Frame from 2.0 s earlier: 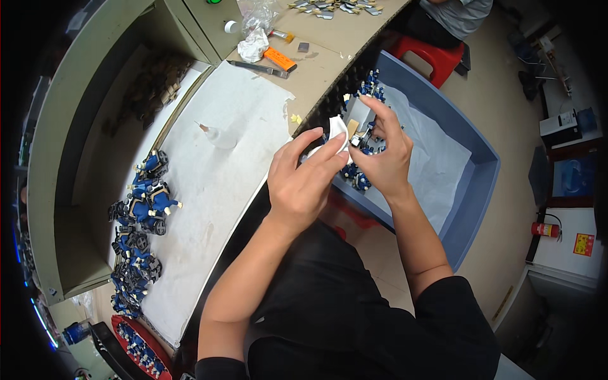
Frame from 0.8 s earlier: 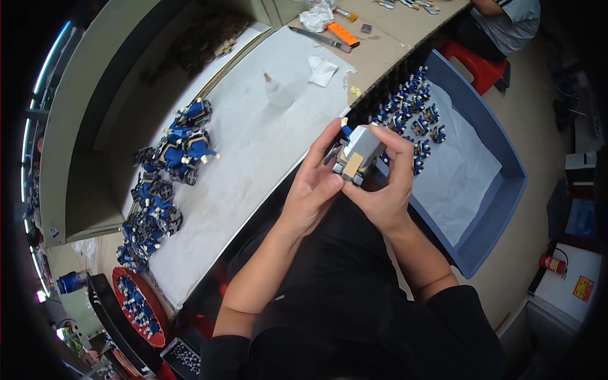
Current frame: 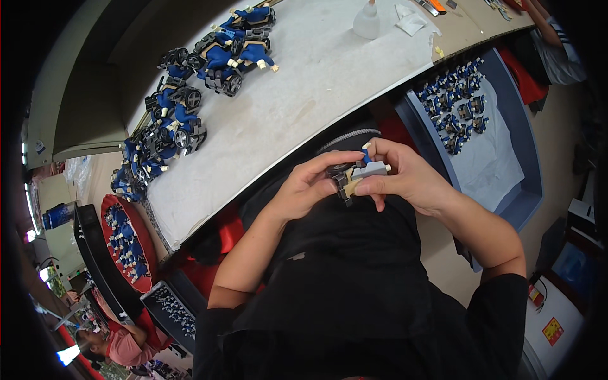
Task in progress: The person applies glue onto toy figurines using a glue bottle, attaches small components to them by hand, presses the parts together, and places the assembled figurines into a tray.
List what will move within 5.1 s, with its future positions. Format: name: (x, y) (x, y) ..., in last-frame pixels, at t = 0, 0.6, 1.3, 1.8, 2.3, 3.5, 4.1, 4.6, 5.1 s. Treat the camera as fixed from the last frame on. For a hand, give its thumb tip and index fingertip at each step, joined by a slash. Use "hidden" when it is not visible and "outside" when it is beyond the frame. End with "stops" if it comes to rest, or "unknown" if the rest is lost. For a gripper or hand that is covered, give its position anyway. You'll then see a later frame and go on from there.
blue wheelchair figurine: (357, 177) (354, 232) (356, 233) (354, 219) (333, 183) (283, 135) (283, 127) (291, 129) (292, 129)
small gray square pad: (451, 5) (451, 5) (451, 5) (451, 5) (451, 5) (460, 3) (317, 132) (297, 132) (297, 129)
left hand: (337, 191)/(357, 154) (341, 260)/(363, 219) (348, 251)/(366, 221) (351, 238)/(363, 203) (346, 219)/(308, 145) (311, 145)/(259, 109) (304, 135)/(258, 101) (307, 139)/(270, 101) (305, 140)/(273, 102)
right hand: (357, 189)/(359, 171) (357, 246)/(373, 228) (358, 246)/(370, 230) (357, 229)/(361, 212) (348, 202)/(331, 153) (462, 10)/(458, 4) (331, 144)/(327, 128) (315, 142)/(316, 133) (314, 141)/(319, 132)

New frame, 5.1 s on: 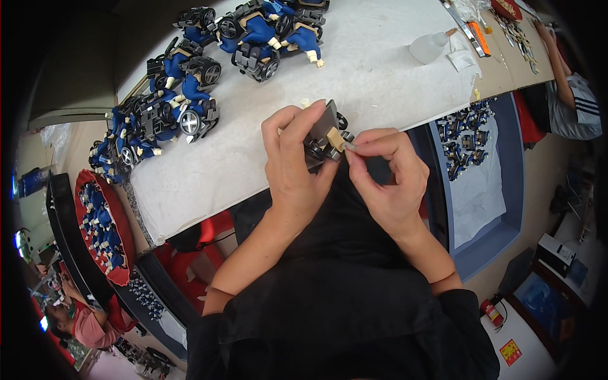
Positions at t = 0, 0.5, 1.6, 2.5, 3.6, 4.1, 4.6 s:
blue wheelchair figurine: (325, 136) (314, 119) (389, 148) (488, 146) hidden hidden hidden
blue wheelchair figurine: hidden hidden hidden hidden (304, 128) (305, 136) (286, 127)
translucent glue bottle: (427, 47) (427, 47) (427, 47) (427, 47) (400, 122) (356, 134) (438, 152)
small gray square pad: (350, 146) (509, 66) hidden (494, 34) stops
left hand: (330, 147)/(316, 102) (345, 152)/(298, 82) (374, 190)/(377, 92) (256, 136)/(258, 101) (313, 159)/(313, 114) (314, 165)/(298, 101) (294, 155)/(293, 111)
right hand: (349, 155)/(361, 150) (509, 69)/(512, 65) (387, 174)/(409, 118) (483, 140)/(494, 139) (393, 133)/(409, 105) (355, 145)/(362, 112) (435, 162)/(447, 141)

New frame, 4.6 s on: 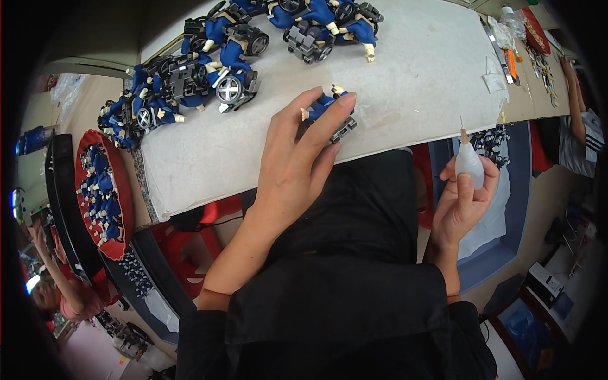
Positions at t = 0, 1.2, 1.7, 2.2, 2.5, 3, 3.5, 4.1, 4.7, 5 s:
blue wheelchair figurine: (331, 114) (339, 114) (339, 114) (339, 113) (339, 114) (344, 117) stops
translucent glue bottle: (468, 165) (404, 178) (403, 179) (404, 178) (405, 178) (411, 185) (399, 183) stops
left hand: (330, 145)/(346, 99) (332, 144)/(357, 116) (332, 144)/(357, 116) (330, 143)/(352, 114) (331, 144)/(353, 116) (334, 143)/(351, 110) (331, 145)/(345, 108) (329, 143)/(341, 101) (327, 143)/(336, 100) (329, 143)/(336, 100)
right hand: (463, 174)/(475, 157) (376, 190)/(414, 171) (376, 191)/(413, 172) (376, 189)/(412, 170) (378, 188)/(414, 169) (382, 197)/(424, 178) (372, 194)/(413, 175) stops

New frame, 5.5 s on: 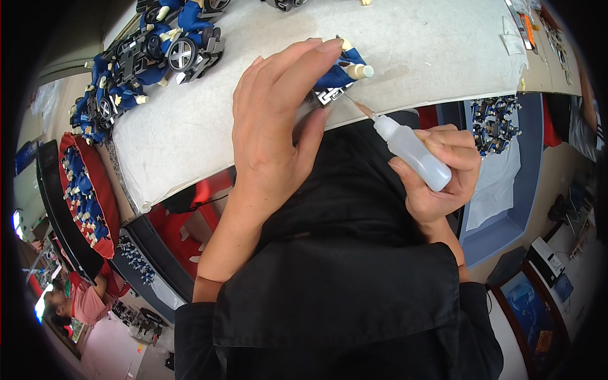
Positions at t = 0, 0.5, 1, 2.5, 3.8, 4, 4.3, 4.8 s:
blue wheelchair figurine: (337, 73) (337, 75) (329, 65) (331, 76) (329, 62) (328, 67) stops
translucent glue bottle: (415, 154) (414, 154) (465, 157) hidden (486, 10) stops
gray and tan backrest piece: hidden hidden hidden hidden (390, 87) (354, 88) (340, 88) (338, 92)
left hand: (318, 106)/(321, 48) (321, 108)/(328, 53) (316, 104)/(307, 34) (321, 109)/(338, 56) (320, 93)/(331, 37) (323, 91)/(335, 46) (320, 91)/(333, 32) (318, 93)/(331, 36)
right hand: (379, 163)/(429, 145) (383, 162)/(427, 145) (433, 165)/(484, 152) unknown

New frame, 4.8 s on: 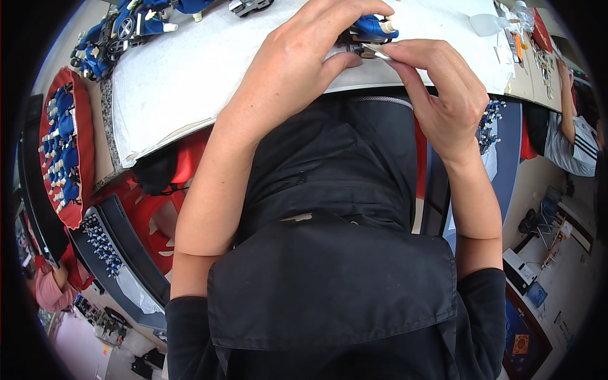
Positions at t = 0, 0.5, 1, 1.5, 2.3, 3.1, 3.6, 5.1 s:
blue wheelchair figurine: (369, 34) (367, 30) (371, 33) (373, 31) (397, 80) (398, 113) (388, 156) (351, 201)
gray and tan backrest piece: (377, 53) (374, 48) (374, 48) (372, 41) (387, 68) (409, 113) (405, 154) (364, 195)
left hand: (354, 55)/(383, 8) (353, 51)/(384, 6) (363, 49)/(381, 7) (359, 54)/(382, 18) (400, 65)/(384, 26) (401, 155)/(381, 54) (362, 203)/(397, 126) (344, 227)/(362, 183)
right hand: (396, 57)/(391, 44) (392, 53)/(387, 39) (396, 52)/(392, 41) (407, 48)/(406, 45) (374, 108)/(414, 34) (357, 142)/(432, 93) (400, 172)/(404, 119) (353, 209)/(356, 202)

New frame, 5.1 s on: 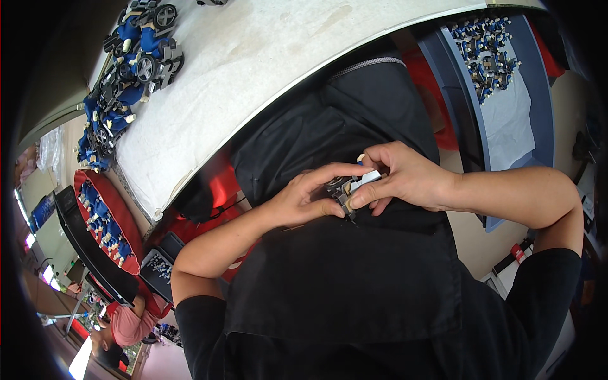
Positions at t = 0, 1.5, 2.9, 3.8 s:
blue wheelchair figurine: (351, 191) (288, 54) (333, 94) (337, 95)
gray and tan backrest piece: (364, 181) (298, 41) (356, 88) (341, 77)
left hand: (349, 220)/(363, 167) (320, 102)/(255, 33) (334, 139)/(324, 70) (286, 126)/(319, 28)
right hand: (351, 202)/(360, 190) outside (376, 135)/(337, 49) (372, 95)/(364, 76)

